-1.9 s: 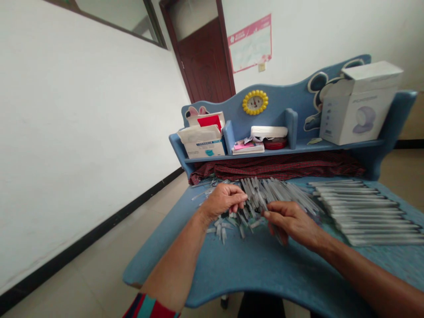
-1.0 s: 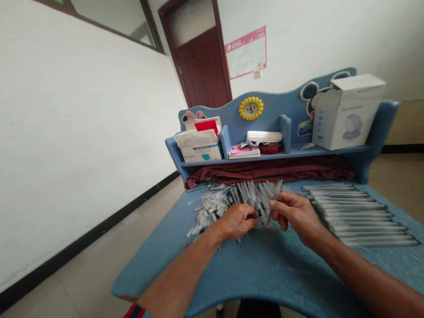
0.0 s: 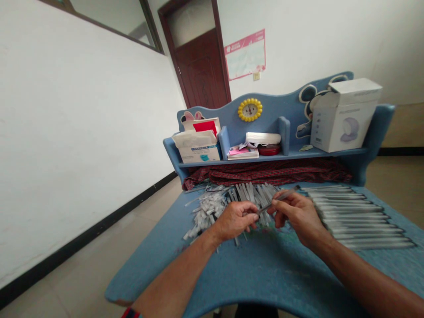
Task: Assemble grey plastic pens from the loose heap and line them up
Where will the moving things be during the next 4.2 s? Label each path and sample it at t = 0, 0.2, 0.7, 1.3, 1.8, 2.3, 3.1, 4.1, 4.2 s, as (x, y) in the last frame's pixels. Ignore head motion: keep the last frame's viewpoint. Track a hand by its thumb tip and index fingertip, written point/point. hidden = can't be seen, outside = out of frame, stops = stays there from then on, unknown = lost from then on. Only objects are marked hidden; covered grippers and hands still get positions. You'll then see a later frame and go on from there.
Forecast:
left hand: (261, 219)/(261, 217) (261, 222)/(262, 217) (259, 220)/(263, 221) (257, 217)/(260, 220) (258, 214)/(253, 224) (258, 216)/(252, 228) (261, 218)/(256, 223) (259, 214)/(253, 221) (257, 211)/(251, 218)
right hand: (272, 201)/(274, 199) (271, 202)/(274, 201) (272, 204)/(274, 203) (270, 203)/(272, 203) (274, 198)/(275, 199) (272, 201)/(274, 202) (273, 200)/(274, 201) (274, 193)/(272, 204) (273, 191)/(273, 204)

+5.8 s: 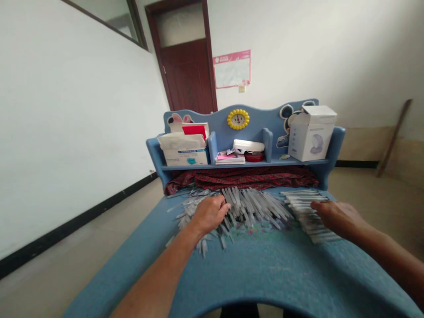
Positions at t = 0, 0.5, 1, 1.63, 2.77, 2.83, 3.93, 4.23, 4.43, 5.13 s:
left hand: (228, 205)/(222, 210) (214, 208)/(215, 210) (203, 211)/(207, 212) (196, 203)/(197, 205) unknown
right hand: (323, 211)/(317, 215) (247, 226)/(250, 230) (243, 235)/(244, 244) (243, 236)/(245, 246) (244, 240)/(244, 247) (244, 240)/(244, 247) stops

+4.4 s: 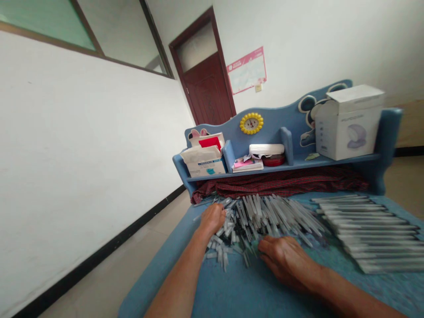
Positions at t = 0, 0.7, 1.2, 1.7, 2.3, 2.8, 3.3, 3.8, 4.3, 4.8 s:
grey plastic pen barrel: hidden hidden hidden hidden (258, 217) (260, 218) (263, 219) (261, 222) (260, 224) (253, 228)
left hand: (225, 211)/(224, 215) (241, 207)/(243, 209) (245, 211)/(245, 204) (240, 207)/(240, 203) (263, 226)/(258, 213) (258, 229)/(258, 222) (241, 240)/(249, 244) (243, 240)/(247, 245) (246, 230)/(247, 236) (213, 196)/(213, 194)
right hand: (266, 254)/(266, 261) (265, 254)/(266, 259) (265, 255)/(265, 257) (266, 253)/(266, 257) (258, 237)/(259, 243) (261, 239)/(265, 241) (264, 238)/(266, 237) (263, 241)/(266, 242) (264, 241)/(266, 243) (264, 246)/(263, 246)

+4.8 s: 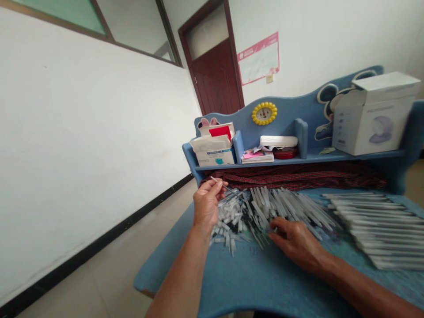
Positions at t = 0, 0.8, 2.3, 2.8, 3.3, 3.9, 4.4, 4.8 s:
left hand: (223, 182)/(223, 181) (229, 185)/(229, 185) (245, 227)/(250, 228) (242, 225)/(246, 225) (246, 225)/(245, 226) (244, 213)/(246, 216) (246, 202)/(247, 203) (247, 203)/(248, 204)

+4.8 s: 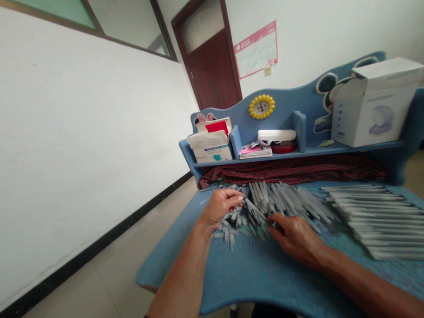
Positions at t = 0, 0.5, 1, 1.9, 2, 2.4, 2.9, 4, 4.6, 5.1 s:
left hand: (244, 198)/(245, 200) (244, 202)/(246, 203) (242, 207)/(245, 205) (244, 199)/(242, 205) (244, 199)/(242, 205) (243, 198)/(244, 200) (244, 201)/(244, 200) stops

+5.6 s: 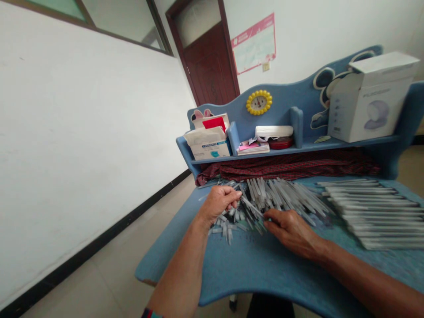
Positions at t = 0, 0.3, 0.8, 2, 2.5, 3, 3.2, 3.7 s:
grey plastic pen barrel: (253, 208) (253, 208) (253, 210) (271, 200) (272, 202) (272, 201) (274, 200) (287, 203)
left hand: (243, 193)/(238, 204) (242, 196)/(241, 202) (242, 197)/(243, 200) (237, 217)/(244, 217) (244, 217)/(245, 217) (244, 212)/(243, 214) (248, 207)/(249, 202) (253, 199)/(250, 197)
right hand: (268, 222)/(263, 225) (267, 222)/(263, 226) (267, 224)/(263, 228) (268, 209)/(270, 212) (268, 210)/(273, 218) (268, 210)/(275, 218) (268, 209)/(275, 217) (271, 209)/(273, 204)

